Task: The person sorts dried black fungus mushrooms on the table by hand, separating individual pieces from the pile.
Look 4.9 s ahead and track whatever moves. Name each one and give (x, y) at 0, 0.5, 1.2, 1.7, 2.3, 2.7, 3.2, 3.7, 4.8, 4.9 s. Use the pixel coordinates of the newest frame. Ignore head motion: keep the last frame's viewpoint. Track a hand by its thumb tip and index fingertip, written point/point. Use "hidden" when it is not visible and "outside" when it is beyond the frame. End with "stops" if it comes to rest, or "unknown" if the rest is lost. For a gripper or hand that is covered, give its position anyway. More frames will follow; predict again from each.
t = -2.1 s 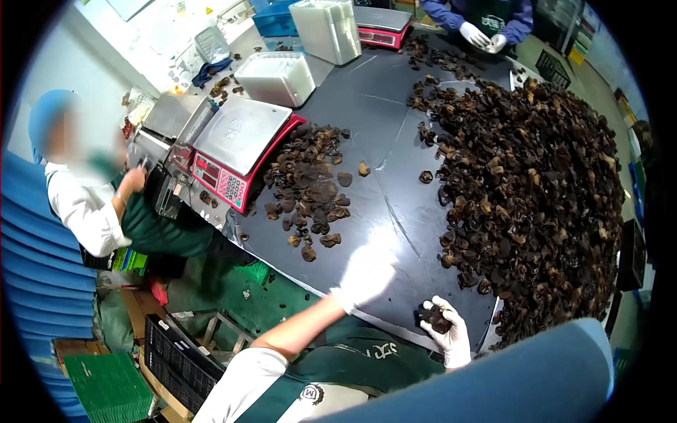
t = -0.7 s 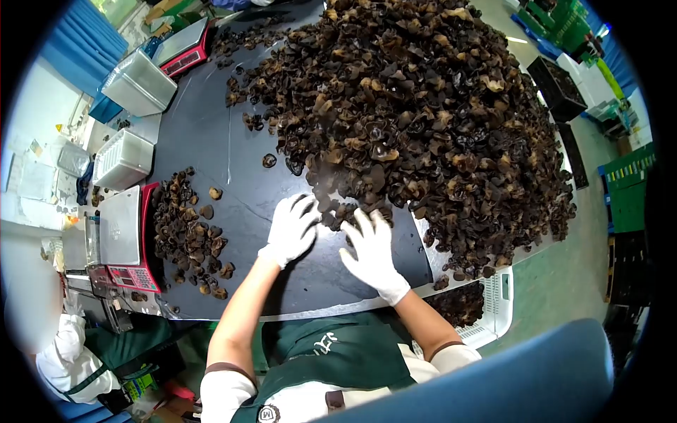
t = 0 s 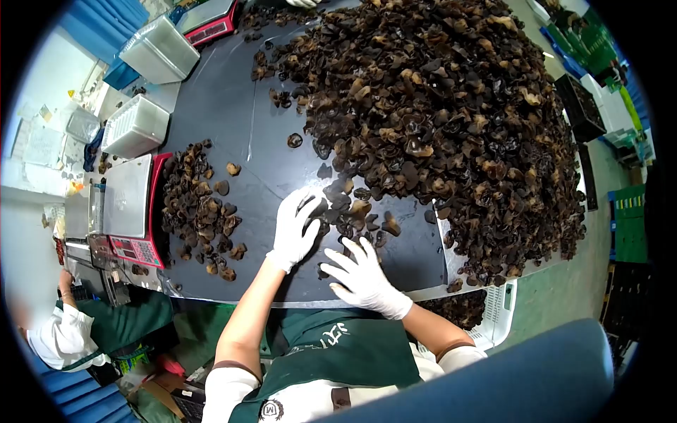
handful of black fungus: hidden (355, 260) (350, 254) (387, 229) hidden hidden hidden hidden hidden hidden
left hand: (318, 222)/(318, 198) (304, 225)/(303, 208) (303, 271)/(266, 239) (314, 253)/(303, 228) (238, 218)/(220, 196) (309, 198)/(304, 172) (331, 217)/(327, 204) (236, 199)/(234, 194) (338, 235)/(342, 225) (341, 251)/(341, 233)
right hand: (336, 282)/(330, 260) (354, 285)/(345, 268) (357, 263)/(351, 245) (384, 236)/(389, 214) (307, 254)/(300, 250) (393, 272)/(389, 261) (353, 207)/(341, 193) (296, 214)/(284, 192) (375, 248)/(376, 226) (382, 240)/(383, 226)

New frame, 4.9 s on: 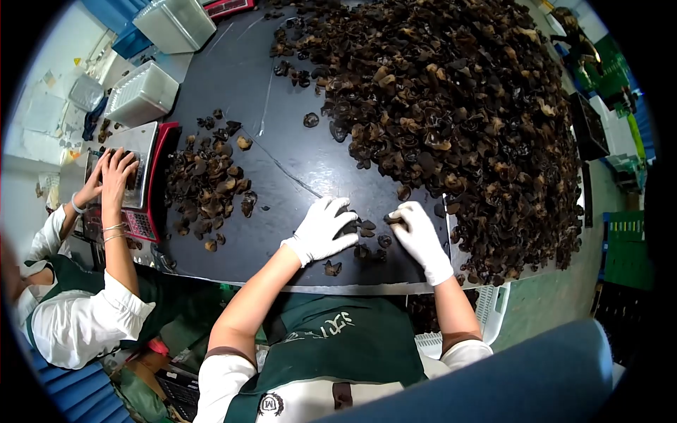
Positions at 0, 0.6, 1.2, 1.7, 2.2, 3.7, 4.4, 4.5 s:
small black fungus piece: (332, 269) (332, 269) (332, 269) (340, 268) (326, 252) hidden hidden hidden
cluster of black fungus pieces: (370, 245) (370, 245) (260, 201) (252, 199) hidden hidden hidden hidden
left hand: (351, 236)/(353, 217) (277, 193)/(275, 191) (174, 201)/(176, 197) (338, 273)/(343, 258) (330, 250)/(330, 237) (421, 318)/(437, 303) (412, 273)/(422, 255) (386, 239)/(388, 210)
right hand: (392, 228)/(394, 215) (387, 228)/(381, 208) (293, 218)/(282, 184) (373, 263)/(359, 244) (272, 227)/(265, 191) (472, 252)/(467, 243) (473, 232)/(465, 223) (473, 225)/(468, 212)

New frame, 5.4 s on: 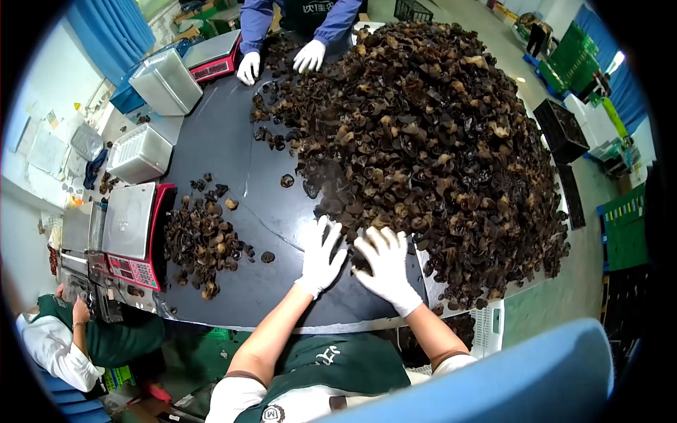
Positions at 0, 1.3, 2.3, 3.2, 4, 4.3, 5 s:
clump of black fungus: hidden hidden hidden (287, 291) (285, 293) (375, 292) hidden
left hand: (345, 252)/(339, 226) (299, 245)/(299, 230) (320, 304)/(318, 282) (375, 323)/(387, 308) (315, 284)/(334, 272) (354, 305)/(364, 290) (277, 259)/(272, 240)
right hand: (359, 266)/(363, 236) (367, 270)/(370, 255) (347, 298)/(345, 288) (425, 319)/(432, 308) (287, 302)/(278, 287) (369, 299)/(361, 287) (361, 297)/(355, 284)

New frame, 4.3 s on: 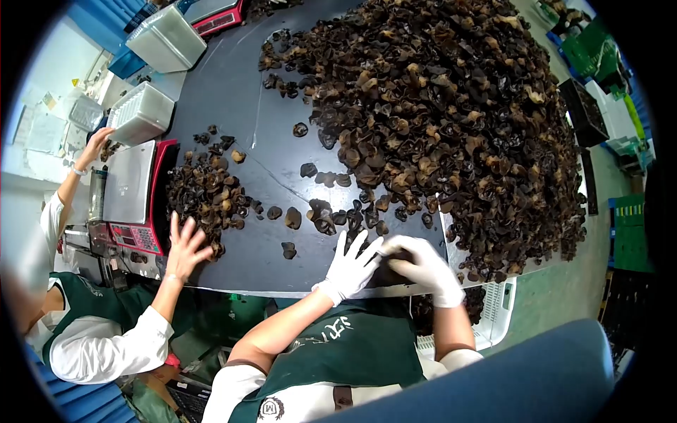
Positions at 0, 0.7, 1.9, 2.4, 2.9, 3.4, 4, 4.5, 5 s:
left hand: (371, 269)/(382, 252) (288, 217)/(282, 194) (252, 188)/(250, 175) (289, 144)/(286, 123) (222, 153)/(216, 141) (347, 220)/(358, 202) (326, 229)/(327, 209) (295, 239)/(298, 225) (296, 239)/(297, 225)
right hand: (391, 265)/(382, 250) (381, 262)/(374, 247) (349, 217)/(338, 203) (367, 234)/(361, 230) (373, 227)/(367, 224) (367, 249)/(362, 227) (344, 268)/(341, 243) (358, 250)/(353, 239) (410, 288)/(397, 267)

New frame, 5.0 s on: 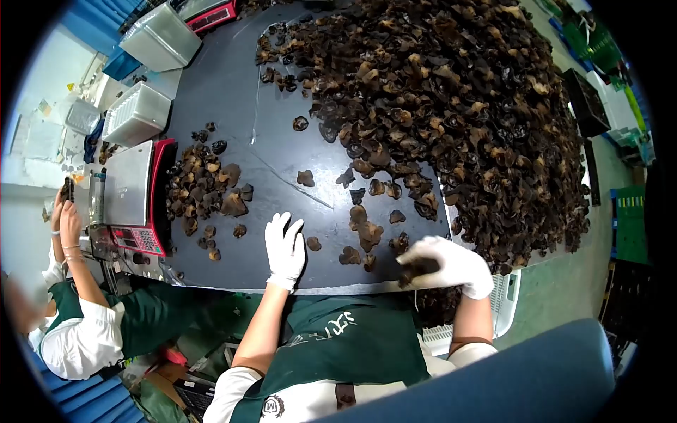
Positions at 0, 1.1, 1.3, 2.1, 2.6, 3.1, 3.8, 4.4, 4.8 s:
left hand: (299, 236)/(300, 221) (355, 205)/(352, 174) (307, 219)/(310, 203) (363, 207)/(368, 186) (276, 237)/(274, 226) (370, 274)/(381, 254) (292, 229)/(289, 217) (284, 176)/(286, 160) (220, 175)/(215, 161)
right hand: (416, 283)/(403, 263) (378, 225)/(387, 194) (339, 279)/(331, 256) (377, 225)/(388, 195) (309, 266)/(301, 241) (383, 227)/(381, 215) (339, 201)/(336, 175) (305, 190)/(295, 172) (381, 200)/(375, 186)

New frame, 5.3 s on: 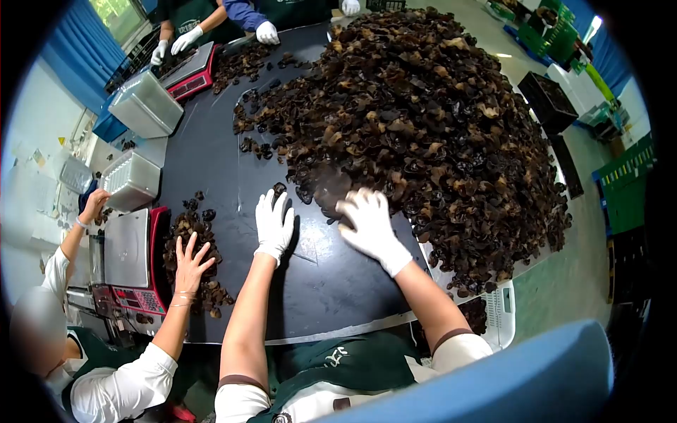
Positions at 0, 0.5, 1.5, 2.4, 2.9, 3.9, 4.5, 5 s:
handful of black fungus: hidden hidden (391, 271) (370, 289) (401, 283) hidden hidden hidden
left hand: (291, 211)/(284, 193) (339, 221)/(334, 201) (315, 300)/(306, 277) (329, 287)/(326, 269) (260, 290)/(259, 276) (316, 326)/(295, 306) (305, 325)/(299, 313) (291, 293)/(275, 273)
right hand: (343, 227)/(342, 205) (367, 212)/(374, 188) (388, 291)/(389, 272) (370, 297)/(366, 280) (393, 306)/(396, 278) (323, 275)/(319, 266) (313, 325)/(310, 319) (393, 325)/(387, 314)

